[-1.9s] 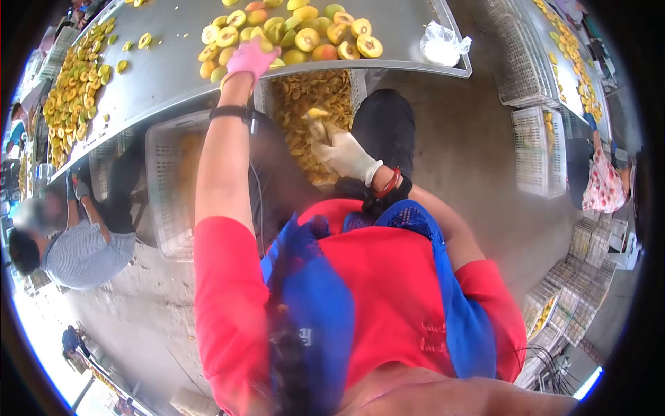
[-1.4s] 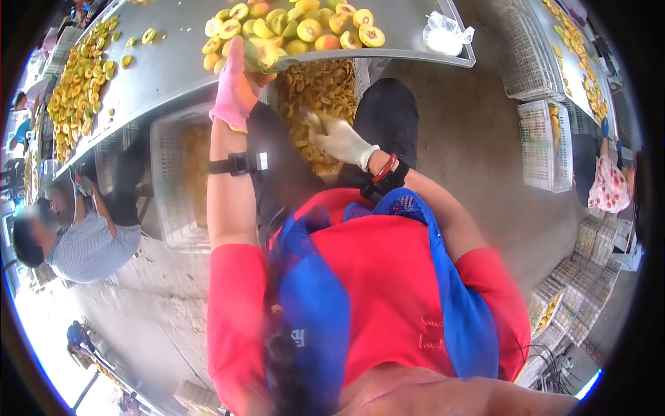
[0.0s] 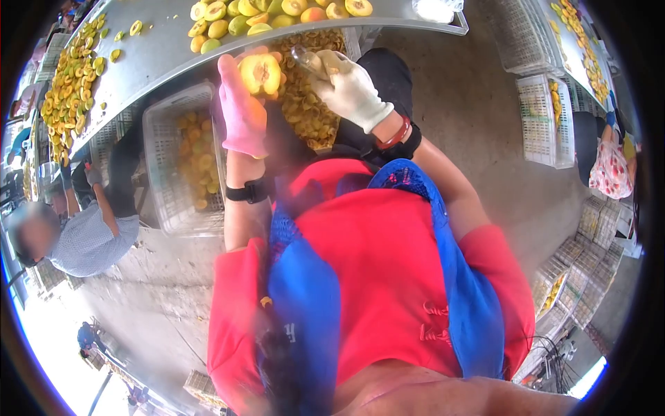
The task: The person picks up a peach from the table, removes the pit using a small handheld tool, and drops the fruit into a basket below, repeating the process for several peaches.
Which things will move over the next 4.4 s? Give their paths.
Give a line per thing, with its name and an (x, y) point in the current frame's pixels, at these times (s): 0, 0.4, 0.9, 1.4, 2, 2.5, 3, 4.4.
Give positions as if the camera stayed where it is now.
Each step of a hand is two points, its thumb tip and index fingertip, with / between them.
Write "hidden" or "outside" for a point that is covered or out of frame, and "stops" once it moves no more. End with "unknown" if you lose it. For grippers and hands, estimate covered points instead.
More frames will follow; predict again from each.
small metal pitting tool: (309, 61) (296, 82) (302, 101) (295, 100) (297, 101) (296, 113) (298, 117) (303, 97)
green-yellow peach half: (260, 75) (276, 76) (283, 86) (279, 81) (280, 76) (285, 88) (294, 93) hidden
left hand: (219, 60)/(265, 52) (235, 57)/(282, 53) (236, 57)/(296, 65) (231, 59)/(292, 64) (230, 60)/(289, 57) (226, 64)/(295, 74) (253, 69)/(303, 81) (181, 70)/(165, 72)
right hand: (310, 78)/(320, 70) (299, 102)/(299, 83) (302, 127)/(284, 93) (297, 125)/(288, 108) (296, 125)/(286, 102) (297, 135)/(279, 109) (304, 150)/(279, 110) (304, 115)/(306, 109)

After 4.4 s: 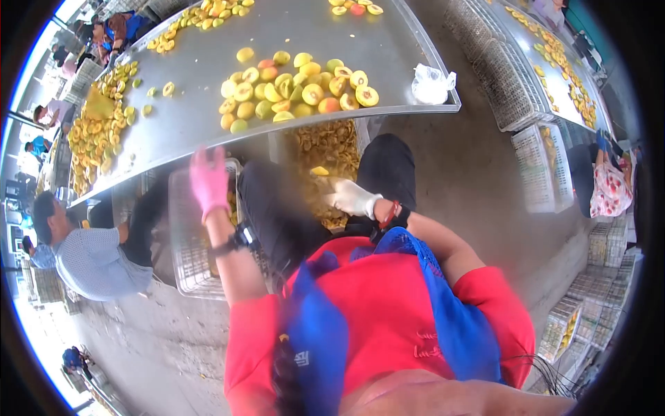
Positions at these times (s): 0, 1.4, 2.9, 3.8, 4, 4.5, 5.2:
small metal pitting tool: (322, 184) (334, 139) (316, 167) (316, 182) (319, 188) (318, 200) (298, 201)
orange-yellow peach half: hidden (301, 155) (286, 163) (306, 166) (308, 169) (313, 179) (248, 177)
left hand: (219, 149)/(203, 147) (301, 145)/(302, 137) (249, 155)/(280, 138) (270, 156)/(307, 145) (268, 152)/(311, 148) (296, 163)/(322, 167) (205, 167)/(242, 152)
right hand: (323, 200)/(324, 194) (326, 156)/(327, 137) (314, 184)/(323, 171) (316, 204)/(309, 192) (316, 204)/(311, 195) (318, 220)/(323, 221) (295, 217)/(285, 205)

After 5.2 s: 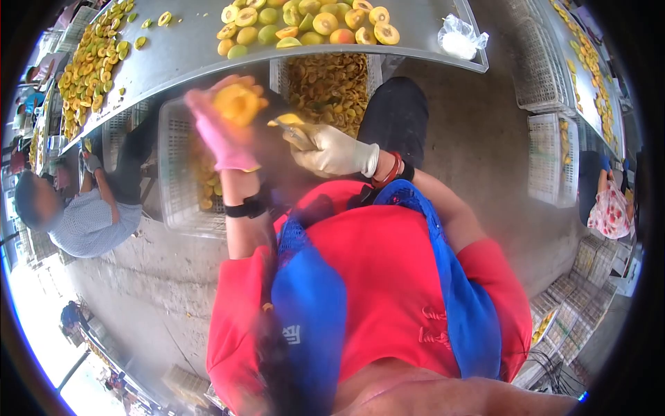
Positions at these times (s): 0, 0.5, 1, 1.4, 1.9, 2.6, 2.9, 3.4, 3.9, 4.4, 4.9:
small metal pitting tool: (294, 135) (319, 104) (341, 94) (342, 89) (340, 97) (335, 104) (333, 109) (334, 121) stops
green-yellow peach half: hidden hidden (294, 37) (316, 63) (331, 84) (326, 93) (324, 96) (328, 95) (322, 104) (324, 104) (332, 98)
left hand: (187, 94)/(233, 77) (287, 38)/(259, 35) (277, 23)/(290, 26) (292, 46)/(318, 46) (303, 63)/(335, 62) (285, 68)/(338, 62) (289, 61)/(342, 74) (308, 70)/(335, 83) (282, 66)/(341, 89) (300, 74)/(342, 91) (312, 72)/(335, 82)
right hand: (289, 154)/(279, 139) (317, 123)/(318, 118) (333, 114)/(337, 114) (335, 111)/(346, 103) (338, 116)/(343, 104) (334, 128)/(332, 104) (330, 130)/(332, 113) (329, 143)/(334, 144) (327, 141)/(331, 140) (326, 150)/(330, 145) (328, 150)/(327, 145)

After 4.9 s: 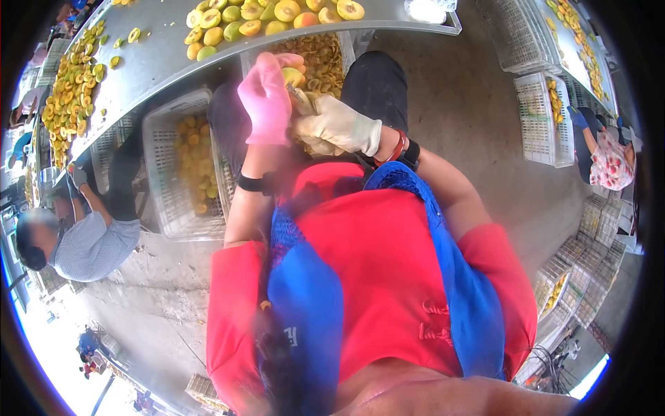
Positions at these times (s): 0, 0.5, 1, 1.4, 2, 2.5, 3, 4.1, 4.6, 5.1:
small metal pitting tool: (298, 100) (299, 102) (295, 105) (295, 108) (285, 119) (286, 102) (306, 89) (308, 75) (306, 84) (299, 102)
green-yellow peach half: (292, 77) (294, 80) (290, 82) (291, 85) (283, 96) hidden hidden hidden hidden hidden
orange peach half: (250, 28) (250, 28) (250, 28) (250, 28) (250, 28) (250, 28) (250, 24) (292, 55) (297, 59) (293, 79)
left hand: (266, 55)/(294, 61) (253, 48)/(303, 65) (255, 51)/(298, 68) (259, 53)/(300, 70) (248, 59)/(295, 85) (147, 103)/(149, 113) (260, 21)/(246, 35) (270, 45)/(287, 33) (266, 45)/(297, 37) (247, 45)/(302, 70)
right hand: (297, 130)/(295, 125) (297, 120)/(297, 114) (292, 128)/(297, 124) (291, 130)/(300, 129) (281, 147)/(290, 143) (286, 129)/(290, 122) (303, 110)/(311, 113) (301, 103)/(297, 94) (298, 108)/(290, 102) (300, 132)/(305, 129)

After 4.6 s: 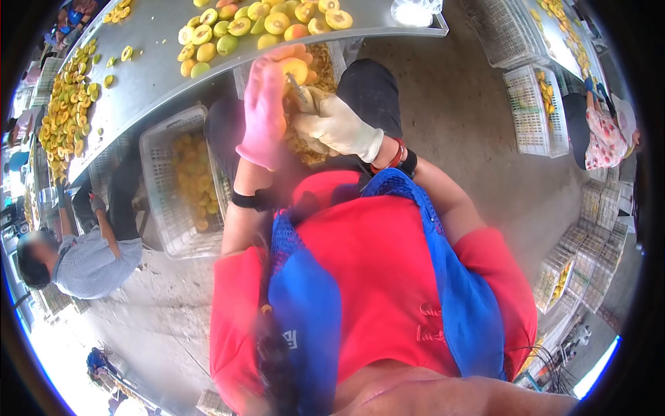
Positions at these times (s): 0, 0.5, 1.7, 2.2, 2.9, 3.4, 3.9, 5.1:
small metal pitting tool: (301, 96) (295, 114) (306, 93) (304, 71) (300, 86) (301, 94) (302, 101) (286, 119)
orange peach half: (292, 72) (289, 91) hidden hidden hidden hidden hidden hidden
yellow peach half: hidden hidden (277, 23) (268, 41) (285, 68) (288, 73) (292, 77) (183, 111)
left hand: (261, 59)/(290, 50) (242, 60)/(297, 82) (283, 25)/(267, 14) (264, 33)/(274, 29) (257, 59)/(277, 48) (262, 69)/(284, 55) (257, 79)/(295, 60) (163, 98)/(173, 97)
right hand: (295, 120)/(287, 115) (298, 144)/(303, 140) (306, 107)/(310, 101) (298, 91)/(308, 84) (294, 106)/(291, 89) (301, 122)/(296, 120) (293, 115)/(286, 113) (287, 142)/(293, 134)

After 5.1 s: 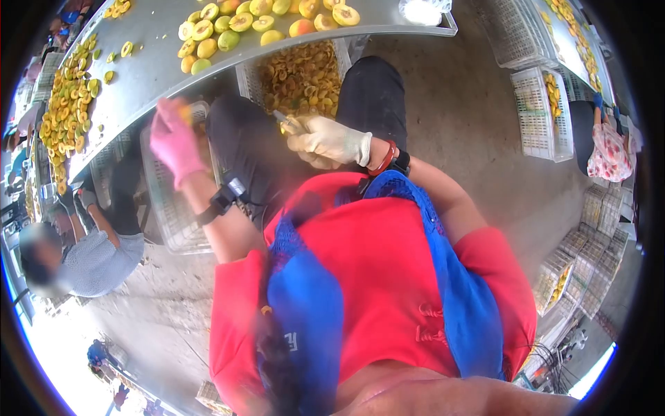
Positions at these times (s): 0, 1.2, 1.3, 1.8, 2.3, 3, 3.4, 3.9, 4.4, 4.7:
small metal pitting tool: (288, 123) (310, 87) (306, 86) (305, 96) (304, 125) (303, 105) (320, 101) (327, 89) (316, 77) (313, 88)
yellow peach half: (271, 37) (263, 40) (270, 55) (297, 83) (306, 99) hidden hidden hidden hidden hidden
red-blushed peach half: (301, 28) (301, 28) (301, 28) (301, 28) (301, 28) (301, 28) (305, 24) (279, 16) (282, 73) (283, 85)
left hand: (161, 101)/(172, 98) (233, 38)/(267, 28) (233, 43)/(279, 35) (262, 66)/(303, 61) (245, 64)/(319, 73) (165, 105)/(150, 114) (315, 27)/(297, 17) (262, 6)/(280, 7) (245, 49)/(295, 49) (248, 58)/(299, 57)
right hand: (289, 147)/(295, 139) (305, 108)/(312, 102) (303, 108)/(307, 98) (305, 118)/(304, 106) (296, 149)/(300, 143) (304, 126)/(307, 124) (321, 120)/(325, 119) (323, 107)/(328, 104) (308, 100)/(317, 84) (304, 113)/(305, 101)

